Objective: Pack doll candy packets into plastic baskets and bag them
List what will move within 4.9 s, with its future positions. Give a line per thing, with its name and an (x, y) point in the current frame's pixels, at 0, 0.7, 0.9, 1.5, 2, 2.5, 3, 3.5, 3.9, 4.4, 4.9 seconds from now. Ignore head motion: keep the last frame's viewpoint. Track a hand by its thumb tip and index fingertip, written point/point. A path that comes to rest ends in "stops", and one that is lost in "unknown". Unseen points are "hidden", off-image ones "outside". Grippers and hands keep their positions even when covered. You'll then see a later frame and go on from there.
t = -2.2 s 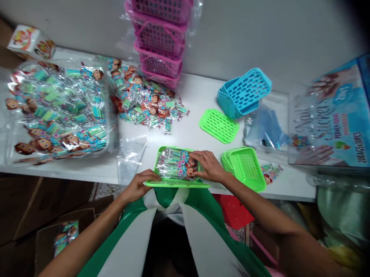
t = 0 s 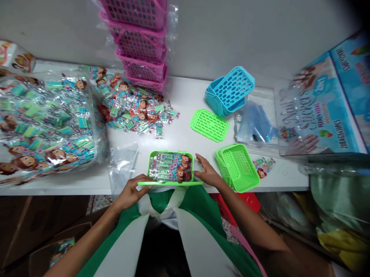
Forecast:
green basket with hinged lid: (171, 172) (171, 170) (171, 169) (173, 170) (173, 168) (173, 168) (173, 168) (172, 168) (171, 169) (172, 166) (173, 164)
left hand: (151, 187)/(155, 183) (151, 183)/(153, 180) (148, 175)/(145, 174) (151, 166)/(149, 155) (152, 163)/(149, 154) (152, 164)/(150, 152) (153, 164)/(151, 152) (155, 158)/(155, 150) (157, 151)/(158, 152) (157, 148)/(158, 151) (166, 143)/(163, 147)
right hand: (193, 172)/(195, 155) (188, 164)/(192, 157) (189, 162)/(193, 155) (190, 162)/(193, 153) (191, 156)/(190, 153) unknown

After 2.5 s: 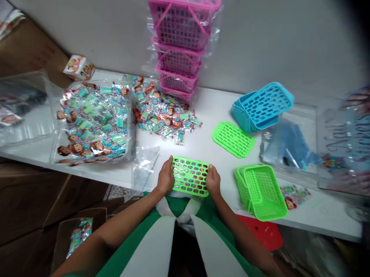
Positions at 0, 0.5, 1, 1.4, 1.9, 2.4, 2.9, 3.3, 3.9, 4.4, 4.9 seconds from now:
left hand: (172, 168)/(172, 156) (173, 168)/(173, 156) (176, 162)/(176, 155) (179, 156)/(179, 158) (179, 154)/(179, 156) (187, 150)/(184, 153) (197, 153)/(194, 152) (191, 166)/(194, 156) (191, 191)/(194, 166) unknown

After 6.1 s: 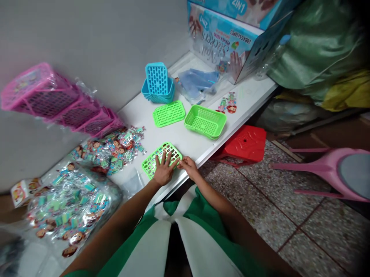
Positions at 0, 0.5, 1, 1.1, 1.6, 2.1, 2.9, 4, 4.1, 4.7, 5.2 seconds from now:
clear plastic bag: (132, 184) (132, 184) (132, 184) (132, 184) (135, 195) (134, 183) (125, 190) (118, 191) (121, 188) (117, 182) (125, 180)
left hand: (173, 170)/(180, 159) (173, 170)/(169, 156) (142, 172)/(146, 168) (142, 173)/(148, 168) (136, 181)/(128, 187) (131, 194)/(128, 191) (82, 237)/(96, 207) (82, 221)/(96, 215) (93, 215)/(102, 212) (106, 213)/(109, 211) (118, 211)/(122, 206)
right hand: (180, 162)/(182, 162) (174, 155)/(174, 144) (169, 158)/(167, 147) (168, 158)/(167, 147) (169, 154)/(167, 144) (134, 172)/(125, 161) (112, 173)/(119, 168) (97, 171)/(109, 168) (98, 163)/(108, 164) (124, 163)/(126, 168) (133, 161)/(140, 160)

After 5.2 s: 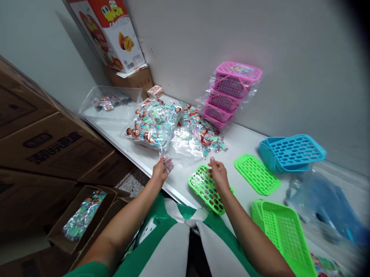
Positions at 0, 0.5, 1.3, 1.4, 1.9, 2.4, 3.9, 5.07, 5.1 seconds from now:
clear plastic bag: (186, 152) (180, 166) (179, 165) (179, 164) (178, 156) (183, 162) (181, 160) (183, 157) (183, 157)
left hand: (163, 156)/(167, 158) (167, 161)/(167, 165) (171, 156)/(171, 156) (169, 154)/(170, 153) (173, 153)/(173, 151) (183, 168)/(182, 170) (187, 172)/(187, 175) (188, 170)/(189, 171) (188, 170)/(189, 171)
right hand: (210, 159)/(209, 161) (191, 163)/(192, 167) (191, 167)/(196, 170) (197, 166)/(201, 165) (211, 179)/(211, 175) (211, 181)/(209, 183) (210, 178)/(201, 170) (210, 187)/(200, 168) (210, 187)/(200, 168)

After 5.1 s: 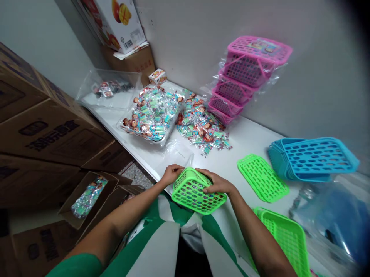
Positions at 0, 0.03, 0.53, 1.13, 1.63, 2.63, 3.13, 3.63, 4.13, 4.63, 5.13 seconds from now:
green basket with hinged lid: (198, 192) (198, 192) (199, 185) (198, 186) (197, 185) (177, 198) (183, 202) (184, 203) (186, 208) (189, 209) (190, 208)
clear plastic bag: (180, 155) (180, 155) (180, 153) (179, 153) (173, 156) (185, 150) (190, 154) (195, 158) (200, 162) (194, 157) (187, 159)
left hand: (184, 169)/(185, 169) (184, 169)/(185, 170) (182, 169)/(184, 169) (180, 168)/(182, 164) (186, 172)/(189, 163) (165, 175)/(175, 176) (171, 176)/(183, 178) (171, 177)/(183, 178) (177, 178)/(188, 180) (187, 180)/(197, 178) (189, 179)/(198, 175)
right hand: (205, 192)/(197, 169) (204, 192)/(196, 169) (201, 179)/(195, 161) (199, 175)/(194, 167) (199, 174)/(195, 164) (205, 172)/(202, 162) (209, 161)/(204, 160) (215, 172)/(210, 176) (219, 165)/(222, 147) (201, 157)/(199, 158) (190, 152)/(194, 153)

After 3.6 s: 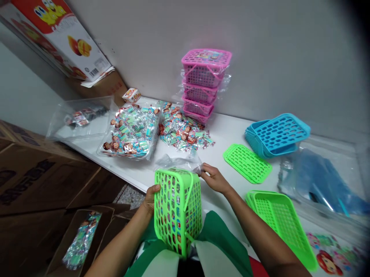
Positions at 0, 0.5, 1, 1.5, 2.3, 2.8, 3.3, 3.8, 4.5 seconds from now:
green basket with hinged lid: (176, 211) (179, 215) (182, 214) (184, 213) (179, 210) (182, 214) (184, 213) (181, 212) (176, 213)
clear plastic bag: (179, 163) (185, 166) (176, 163) (170, 167) (177, 165) (173, 164) (174, 160) (180, 153) (182, 152)
left hand: (160, 189)/(172, 186) (166, 189)/(178, 187) (174, 187)/(185, 183) (177, 186)/(186, 179) (169, 187)/(179, 181) (172, 189)/(183, 180) (177, 187)/(186, 180) (172, 189)/(181, 183) (163, 188)/(173, 186)
right hand: (200, 172)/(197, 177) (198, 164)/(197, 147) (182, 161)/(182, 163) (170, 159)/(175, 159) (203, 175)/(197, 172) (186, 167)/(183, 167) (178, 152)/(180, 155) (199, 179)/(195, 180) (221, 181)/(219, 174)

